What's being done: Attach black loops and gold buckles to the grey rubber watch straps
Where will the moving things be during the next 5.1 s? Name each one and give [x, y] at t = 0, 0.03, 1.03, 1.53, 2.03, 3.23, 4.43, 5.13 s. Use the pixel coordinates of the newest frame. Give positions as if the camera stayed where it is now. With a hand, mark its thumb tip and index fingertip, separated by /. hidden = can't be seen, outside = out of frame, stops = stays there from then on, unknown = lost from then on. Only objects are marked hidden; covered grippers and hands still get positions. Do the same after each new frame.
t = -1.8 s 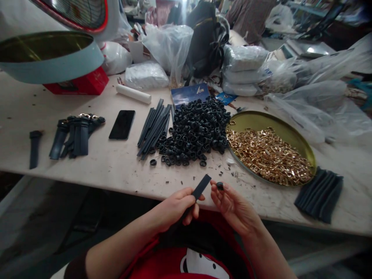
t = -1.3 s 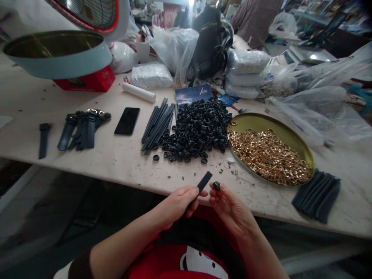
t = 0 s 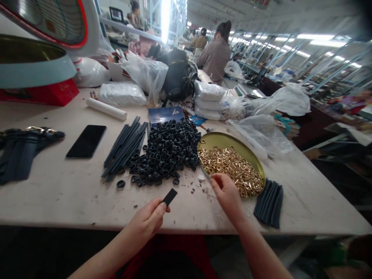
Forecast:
grey rubber watch strap: [165, 203] [166, 201] [180, 208] [167, 215] [163, 211] [169, 251] [169, 247] [162, 209]
gold buckle: [217, 176] [217, 176] [206, 198] [179, 219] [173, 214] [172, 245] [160, 243] [163, 238]
left hand: [168, 204]/[170, 213] [169, 202]/[170, 212] [187, 213]/[186, 214] [175, 221]/[176, 223] [171, 215]/[173, 217] [171, 260]/[173, 268] [175, 251]/[174, 237] [167, 207]/[165, 219]
right hand: [210, 181]/[209, 178] [217, 176]/[215, 174] [209, 200]/[207, 199] [178, 227]/[179, 206] [174, 222]/[173, 218] [177, 248]/[177, 240] [183, 242]/[175, 252] [174, 199]/[174, 195]

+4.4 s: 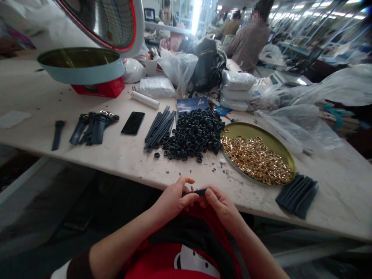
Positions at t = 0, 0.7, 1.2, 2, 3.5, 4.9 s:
grey rubber watch strap: [194, 193] [189, 173] [194, 186] [192, 198] [192, 174] [193, 171]
gold buckle: [187, 191] [190, 188] [192, 186] [209, 193] hidden [214, 172]
black loop: hidden [197, 166] [196, 185] [200, 197] hidden hidden
left hand: [199, 195]/[197, 191] [192, 171]/[190, 179] [191, 186]/[194, 177] [198, 201]/[197, 200] [166, 146]/[164, 146] [190, 179]/[193, 176]
right hand: [206, 189]/[199, 197] [199, 165]/[198, 164] [210, 178]/[197, 183] [203, 193]/[205, 198] [207, 171]/[208, 168] [214, 150]/[215, 149]

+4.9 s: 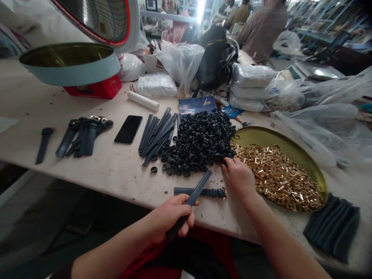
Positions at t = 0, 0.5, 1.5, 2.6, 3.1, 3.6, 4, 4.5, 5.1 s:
grey rubber watch strap: [192, 200] [196, 214] [201, 242] [223, 215] [207, 231] [203, 237] [205, 230] [204, 222] [208, 250]
black loop: [224, 162] [225, 187] [216, 239] hidden hidden hidden hidden hidden hidden
gold buckle: hidden hidden hidden [241, 192] [219, 221] [206, 231] [205, 227] [200, 221] [206, 248]
left hand: [193, 213]/[197, 205] [190, 226]/[198, 238] [197, 246]/[191, 259] [222, 218]/[222, 227] [204, 233]/[205, 242] [205, 242]/[205, 250] [208, 235]/[202, 245] [206, 224]/[201, 239] [213, 260]/[199, 264]
right hand: [223, 165]/[224, 163] [224, 187]/[224, 187] [216, 241]/[214, 233] [244, 192]/[239, 187] [225, 226]/[213, 213] [210, 236]/[208, 219] [214, 228]/[207, 223] [207, 224]/[207, 225] [209, 255]/[214, 254]

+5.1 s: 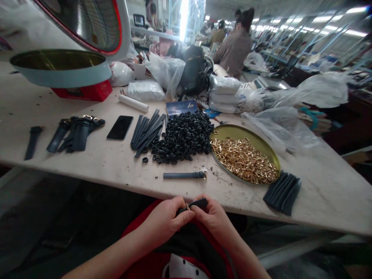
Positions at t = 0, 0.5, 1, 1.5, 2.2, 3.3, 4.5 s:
grey rubber watch strap: [189, 207] [189, 185] [185, 169] [184, 192] [183, 205] [184, 202] [194, 218]
gold buckle: [188, 206] hidden hidden hidden [183, 204] [199, 194] hidden
black loop: hidden [209, 149] [199, 165] [194, 186] [190, 201] [189, 200] hidden
left hand: [193, 212]/[183, 218] [190, 185]/[190, 193] [187, 169]/[187, 177] [185, 193]/[183, 203] [186, 210]/[190, 204] [185, 209]/[193, 196] [195, 226]/[188, 232]
right hand: [189, 208]/[194, 210] [209, 151]/[209, 152] [198, 163]/[198, 167] [196, 186]/[196, 191] [193, 199]/[195, 202] [193, 195]/[197, 195] [199, 223]/[194, 216]

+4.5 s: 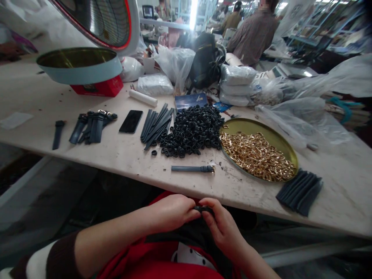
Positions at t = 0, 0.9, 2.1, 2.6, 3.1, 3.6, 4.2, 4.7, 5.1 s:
grey rubber watch strap: [192, 169] [108, 117] hidden hidden hidden hidden hidden hidden hidden
grey rubber watch strap: [200, 209] [108, 115] hidden hidden hidden hidden hidden hidden hidden
grey rubber watch strap: hidden hidden [150, 120] [176, 192] [184, 185] [194, 188] [199, 186] [200, 171] [197, 167]
gold buckle: [213, 169] [126, 113] hidden hidden hidden hidden hidden hidden hidden
black loop: hidden hidden [199, 152] [205, 159] [205, 165] [201, 183] hidden hidden hidden
gold buckle: hidden hidden hidden hidden hidden hidden hidden [240, 143] [208, 163]
left hand: [201, 216]/[194, 222] [110, 126]/[112, 121] [139, 120]/[133, 120] [190, 173]/[192, 171] [196, 174]/[193, 177] [194, 189]/[189, 194] [201, 187]/[201, 179] [201, 171]/[200, 180] [208, 158]/[207, 169]
right hand: [205, 214]/[200, 207] [208, 168]/[209, 165] [200, 154]/[200, 154] [203, 160]/[205, 163] [207, 163]/[208, 164] [204, 184]/[204, 181] [200, 192]/[202, 194] [240, 144]/[239, 145] [210, 163]/[214, 168]

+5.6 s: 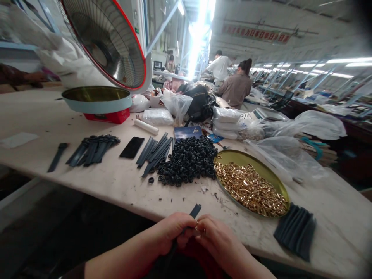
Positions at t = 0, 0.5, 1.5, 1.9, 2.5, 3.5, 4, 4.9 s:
grey rubber watch strap: [187, 224] [196, 221] [196, 215] [196, 223] [192, 226] [196, 199] [190, 201] [189, 215]
gold buckle: [198, 225] [203, 214] [196, 212] [194, 221] [191, 227] hidden hidden hidden
black loop: hidden hidden hidden hidden hidden [215, 174] [200, 198] [195, 216]
left hand: [200, 226]/[195, 229] [197, 226]/[196, 236] [198, 221]/[197, 225] [195, 227]/[193, 234] [191, 229]/[189, 241] [197, 197]/[197, 203] [193, 202]/[192, 207] [192, 216]/[191, 209]
right hand: [200, 233]/[197, 238] [203, 215]/[202, 212] [200, 212]/[200, 214] [198, 224]/[197, 220] [198, 222]/[197, 228] [217, 175]/[215, 177] [204, 194]/[200, 203] [201, 212]/[195, 213]

